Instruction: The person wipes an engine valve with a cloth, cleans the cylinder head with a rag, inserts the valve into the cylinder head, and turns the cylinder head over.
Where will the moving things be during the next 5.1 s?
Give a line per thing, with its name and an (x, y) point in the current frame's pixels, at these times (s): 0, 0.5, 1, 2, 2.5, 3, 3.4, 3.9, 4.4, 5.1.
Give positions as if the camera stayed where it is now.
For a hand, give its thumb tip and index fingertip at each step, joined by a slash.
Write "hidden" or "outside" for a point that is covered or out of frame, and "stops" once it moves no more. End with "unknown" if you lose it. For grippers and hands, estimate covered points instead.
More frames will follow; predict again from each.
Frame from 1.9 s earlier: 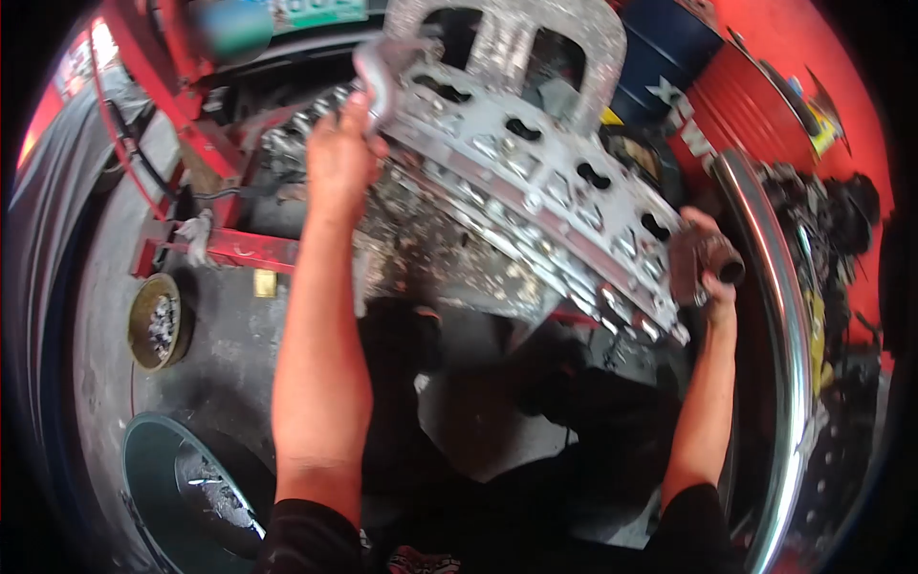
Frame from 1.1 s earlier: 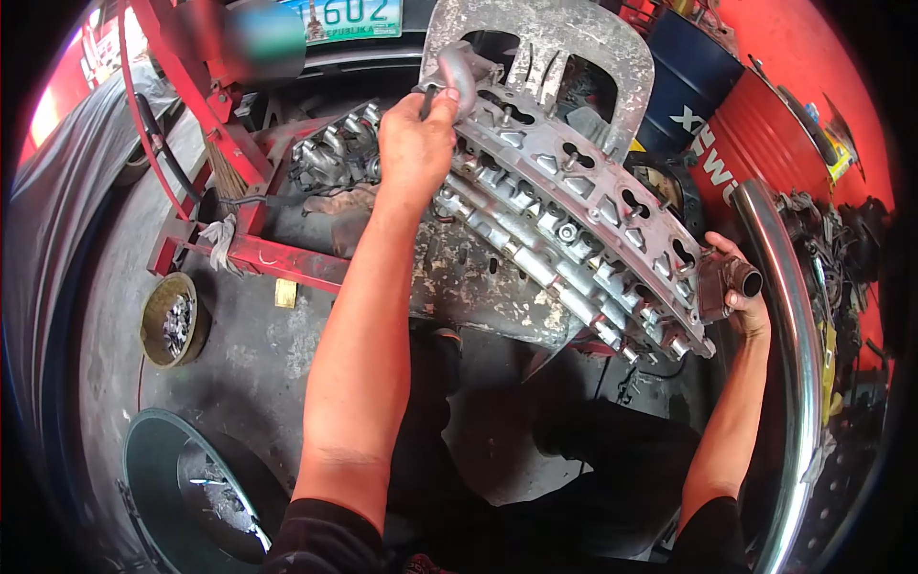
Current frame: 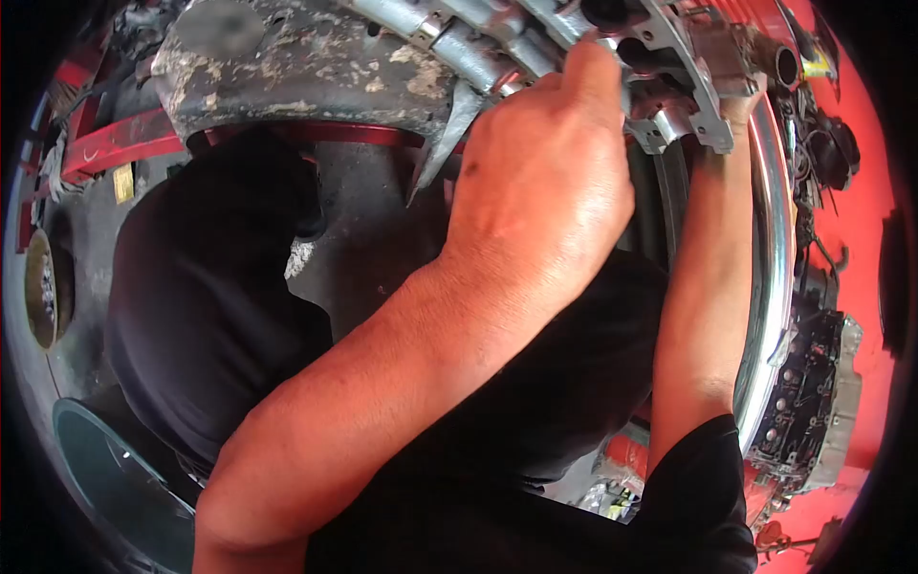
aluminium engine cylinder head: (559, 29) outside outside outside outside outside outside outside outside outside
yellow-handled pliers: hidden hidden hidden hidden hidden (260, 453) (260, 453) (260, 453) (257, 449) (231, 435)
left hand: (586, 133)/(587, 101) (642, 95)/(633, 87) (638, 90)/(630, 86) (638, 64)/(641, 67) (641, 65)/(641, 69) (640, 94)/(615, 40) (636, 98)/(616, 49) (585, 143)/(539, 40) (262, 400)/(248, 399) (269, 428)/(264, 427)
right hand: (754, 39)/(708, 8) (749, 39)/(706, 10) (746, 39)/(708, 15) (744, 50)/(716, 26) (750, 38)/(715, 16) (718, 91)/(689, 73) (608, 117)/(583, 108) (631, 94)/(609, 85) (741, 51)/(716, 30) (751, 35)/(715, 20)

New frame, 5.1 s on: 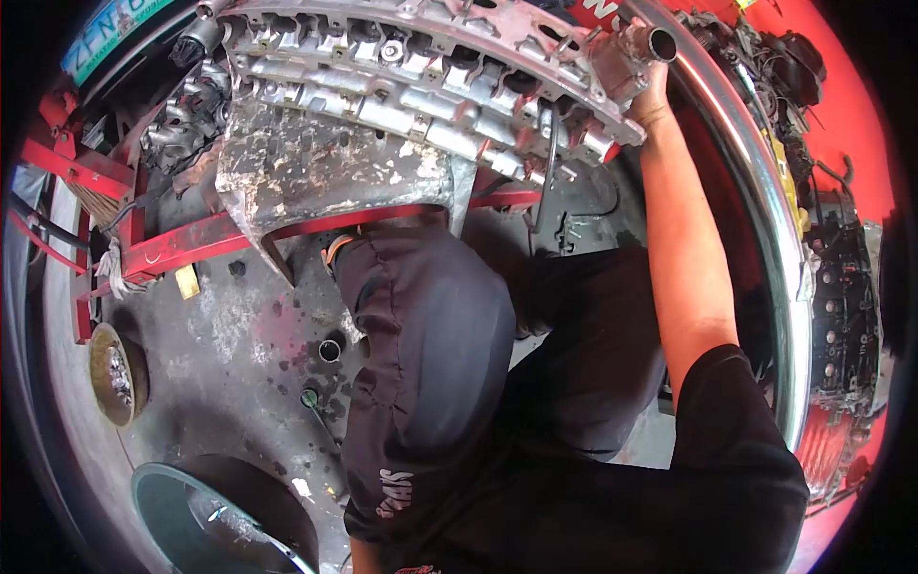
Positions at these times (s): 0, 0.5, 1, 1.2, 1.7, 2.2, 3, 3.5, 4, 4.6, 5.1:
yellow-handled pliers: (329, 461) (281, 323) (541, 155) (548, 148) (561, 144) stops
left hand: (357, 474)/(351, 476) (314, 369)/(285, 326) (516, 209)/(485, 190) (538, 190)/(501, 179) (582, 166)/(530, 167) (553, 155)/(515, 174) (559, 163)/(519, 178) (562, 161)/(527, 181) (558, 157)/(518, 179) (560, 162)/(522, 180) (564, 163)/(532, 187)

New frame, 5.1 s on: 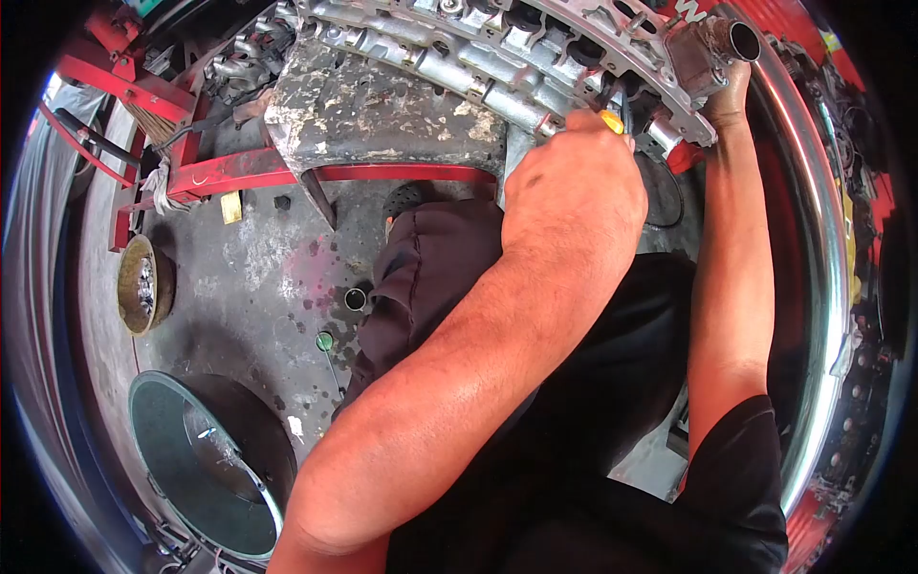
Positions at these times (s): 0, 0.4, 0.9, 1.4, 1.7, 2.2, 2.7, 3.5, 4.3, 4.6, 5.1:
aluminium engine cylinder head: (502, 39) (505, 40) (506, 39) (513, 39) (498, 43) (482, 11) outside (412, 2) (433, 60) (442, 55) (426, 72)
yellow-handled pliers: (611, 119) (609, 116) (605, 113) (574, 113) (250, 279) hidden hidden hidden hidden hidden hidden
left hand: (620, 144)/(582, 165) (618, 136)/(576, 157) (617, 137)/(584, 156) (578, 146)/(521, 156) (223, 310)/(246, 315) (319, 463)/(306, 464) (173, 31)/(158, 18) outside/(194, 5) (192, 88)/(200, 86) (199, 105)/(201, 109) (218, 130)/(218, 131)
right hand: (727, 34)/(705, 21) (726, 33)/(705, 21) (730, 33)/(701, 15) (734, 30)/(694, 17) (750, 35)/(688, 19) (686, 22)/(692, 6) (689, 26)/(705, 21) (672, 71)/(691, 41) (607, 231)/(637, 224) (600, 241)/(620, 238) (579, 260)/(585, 278)

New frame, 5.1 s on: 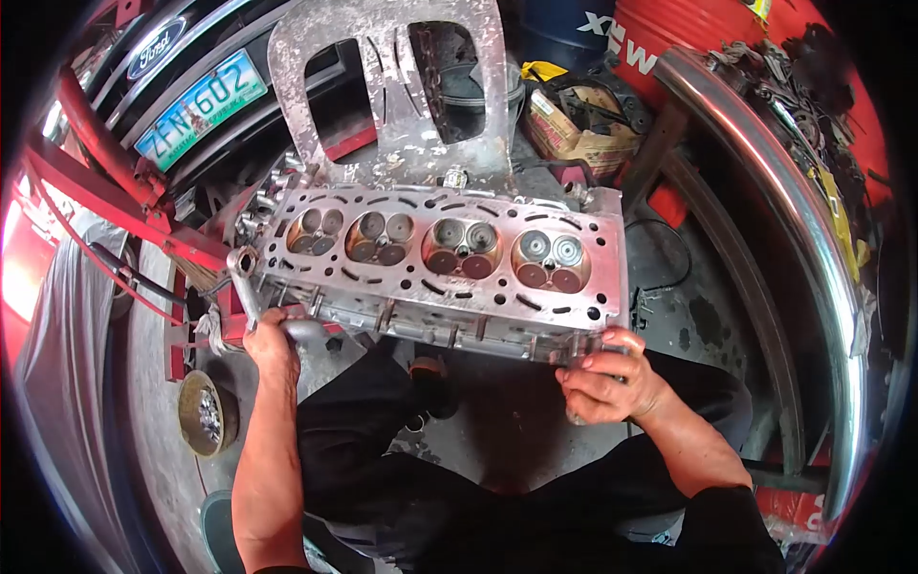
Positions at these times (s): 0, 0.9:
right hand: (575, 385)/(578, 401) (577, 367)/(567, 366)

